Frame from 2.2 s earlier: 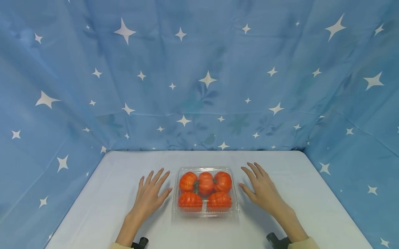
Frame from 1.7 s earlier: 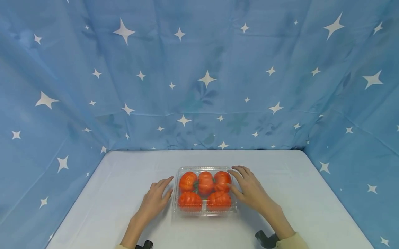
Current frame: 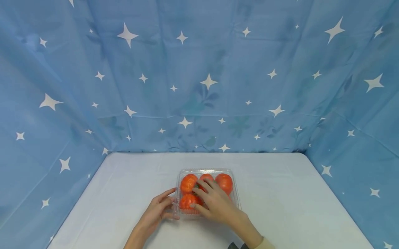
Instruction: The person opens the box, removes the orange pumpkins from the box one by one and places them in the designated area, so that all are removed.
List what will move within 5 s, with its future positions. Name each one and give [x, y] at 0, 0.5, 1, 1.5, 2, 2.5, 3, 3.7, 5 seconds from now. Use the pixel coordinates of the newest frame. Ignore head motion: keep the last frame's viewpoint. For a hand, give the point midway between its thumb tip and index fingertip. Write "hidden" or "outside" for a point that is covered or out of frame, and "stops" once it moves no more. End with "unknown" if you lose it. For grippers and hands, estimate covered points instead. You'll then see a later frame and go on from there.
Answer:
right hand: [194, 199] [188, 206] [187, 203] [187, 205] [196, 206] [210, 205] [225, 200] [234, 200] [230, 160]

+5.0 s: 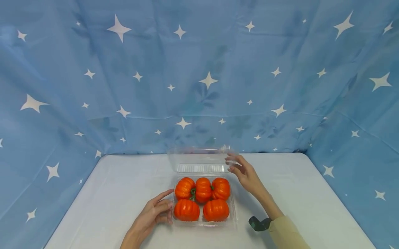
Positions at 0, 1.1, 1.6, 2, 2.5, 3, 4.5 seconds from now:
clear plastic clamshell box: [202, 198] [200, 209] stops
small orange pumpkin: [221, 190] [221, 190] [221, 190] [221, 190] [221, 190] [221, 190] [223, 221]
right hand: [231, 162] [227, 167] [227, 172] [227, 175] [229, 176] [231, 183] [223, 208]

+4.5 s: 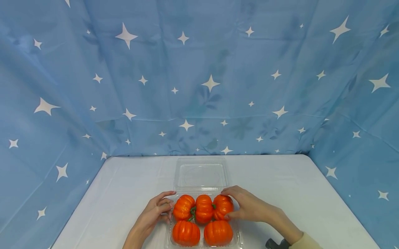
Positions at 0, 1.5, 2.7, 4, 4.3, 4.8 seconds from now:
small orange pumpkin: [223, 207] [229, 199] [245, 185] [248, 177] stops
right hand: [226, 207] [232, 201] [250, 186] [253, 178] stops

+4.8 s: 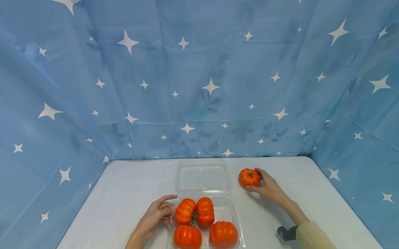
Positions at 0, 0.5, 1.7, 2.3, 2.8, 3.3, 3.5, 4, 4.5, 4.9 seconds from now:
right hand: [254, 179] [257, 178] [239, 190] [227, 198] [214, 203] [206, 207] [205, 209] [206, 212] [206, 217] [207, 217]

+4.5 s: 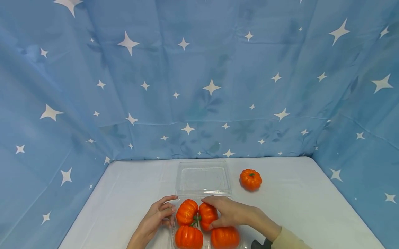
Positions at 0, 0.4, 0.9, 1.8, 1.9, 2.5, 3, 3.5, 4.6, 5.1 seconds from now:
small orange pumpkin: [208, 216] [208, 216] [209, 215] [210, 212] [210, 211] [215, 205] [220, 202] [227, 198] [246, 192] [251, 197]
right hand: [207, 217] [208, 218] [210, 215] [213, 211] [214, 210] [219, 205] [225, 202] [232, 197] [252, 190] [257, 198]

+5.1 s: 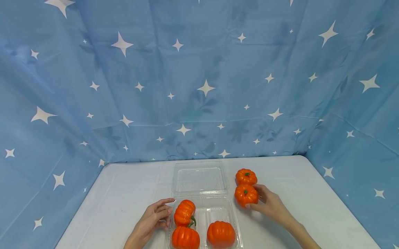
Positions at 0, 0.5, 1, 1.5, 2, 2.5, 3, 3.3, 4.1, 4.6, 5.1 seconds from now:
small orange pumpkin: [221, 234] [221, 234] [221, 234] [221, 234] [221, 234] [221, 234] [215, 238] [214, 238] [214, 238] [212, 236] [213, 233]
right hand: [253, 197] [248, 200] [245, 198] [248, 196] [234, 207] [220, 218] [214, 225] [213, 234] [213, 237] [216, 234] [216, 234]

